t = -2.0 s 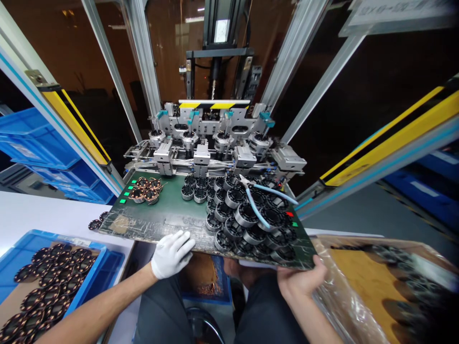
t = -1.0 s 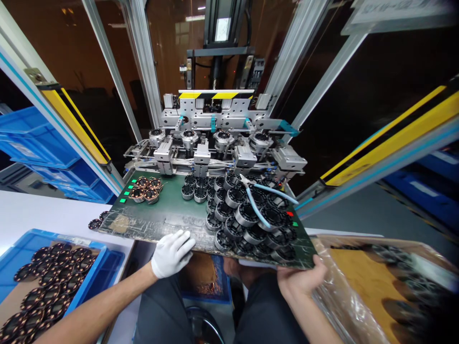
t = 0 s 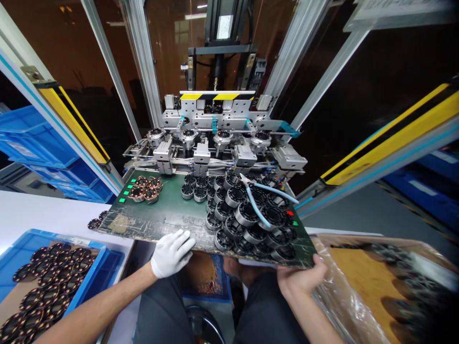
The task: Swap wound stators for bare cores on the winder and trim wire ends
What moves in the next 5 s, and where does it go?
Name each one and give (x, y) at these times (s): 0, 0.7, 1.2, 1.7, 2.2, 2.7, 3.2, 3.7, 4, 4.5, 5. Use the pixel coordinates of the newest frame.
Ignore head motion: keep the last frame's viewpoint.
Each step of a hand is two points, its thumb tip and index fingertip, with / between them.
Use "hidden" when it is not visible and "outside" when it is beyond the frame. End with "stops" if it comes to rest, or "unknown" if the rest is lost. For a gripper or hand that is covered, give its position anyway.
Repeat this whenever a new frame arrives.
right hand: (311, 255)/(307, 251) (312, 256)/(306, 248) (312, 256)/(305, 244) (313, 254)/(301, 242) stops

